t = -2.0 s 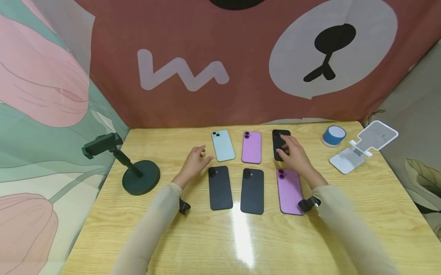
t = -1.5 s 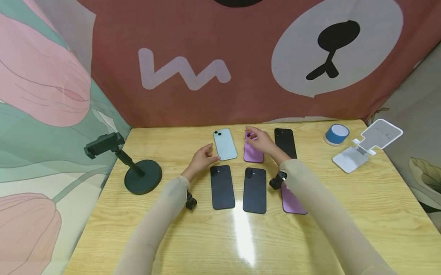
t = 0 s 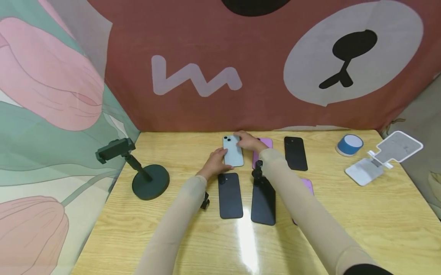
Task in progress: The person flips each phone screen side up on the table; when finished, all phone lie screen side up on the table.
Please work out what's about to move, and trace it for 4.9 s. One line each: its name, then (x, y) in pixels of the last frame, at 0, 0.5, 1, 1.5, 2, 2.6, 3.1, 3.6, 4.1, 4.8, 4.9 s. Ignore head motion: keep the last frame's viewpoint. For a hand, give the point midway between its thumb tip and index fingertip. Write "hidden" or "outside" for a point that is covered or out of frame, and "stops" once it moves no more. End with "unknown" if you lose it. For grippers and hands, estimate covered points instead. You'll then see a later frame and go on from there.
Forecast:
left hand: (232, 158) (232, 159) (230, 156) (226, 155) (225, 155) (228, 156) (230, 155) (232, 153) (231, 149) (223, 145) (223, 145)

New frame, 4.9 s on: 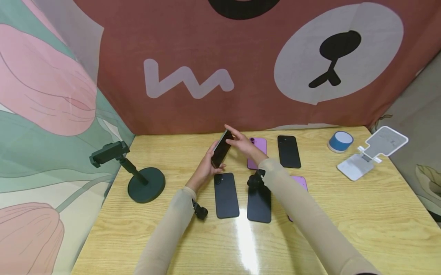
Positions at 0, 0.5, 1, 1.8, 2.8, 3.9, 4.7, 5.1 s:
left hand: (218, 145) (213, 144) (215, 150) (221, 156) (219, 157) stops
right hand: (227, 132) (230, 136) (233, 137) (235, 136) (231, 137) (232, 141) (232, 144) (233, 145)

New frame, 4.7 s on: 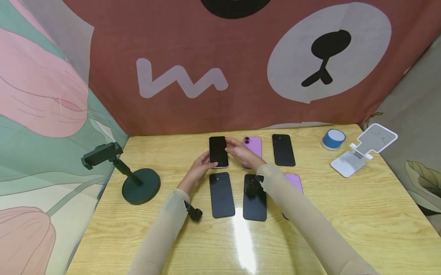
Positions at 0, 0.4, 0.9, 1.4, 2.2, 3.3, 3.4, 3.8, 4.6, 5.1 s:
left hand: (215, 157) (212, 157) (212, 158) (211, 156) (232, 147) (250, 155) (250, 156) (250, 159) stops
right hand: (227, 144) (227, 145) (227, 145) (230, 142) (254, 133) (260, 136) stops

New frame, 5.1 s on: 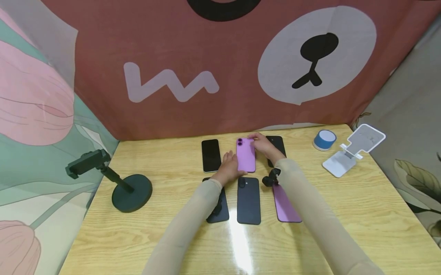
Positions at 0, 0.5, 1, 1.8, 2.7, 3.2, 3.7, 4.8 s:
pink phone: (245, 155) (245, 155) (244, 151) (243, 147) (243, 148) (241, 149) (243, 148) (243, 142)
left hand: (243, 164) (244, 166) (245, 160) (241, 155) (240, 156) (240, 155) (242, 156) (243, 147)
right hand: (252, 141) (252, 142) (253, 138) (253, 133) (254, 133) (254, 135) (254, 134) (253, 130)

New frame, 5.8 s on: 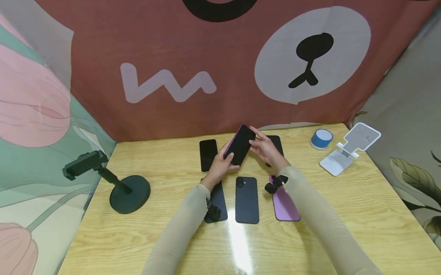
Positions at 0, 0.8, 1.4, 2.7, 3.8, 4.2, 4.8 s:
left hand: (235, 146) (238, 155) stops
right hand: (253, 133) (253, 132) (252, 133) (248, 138) (247, 141) stops

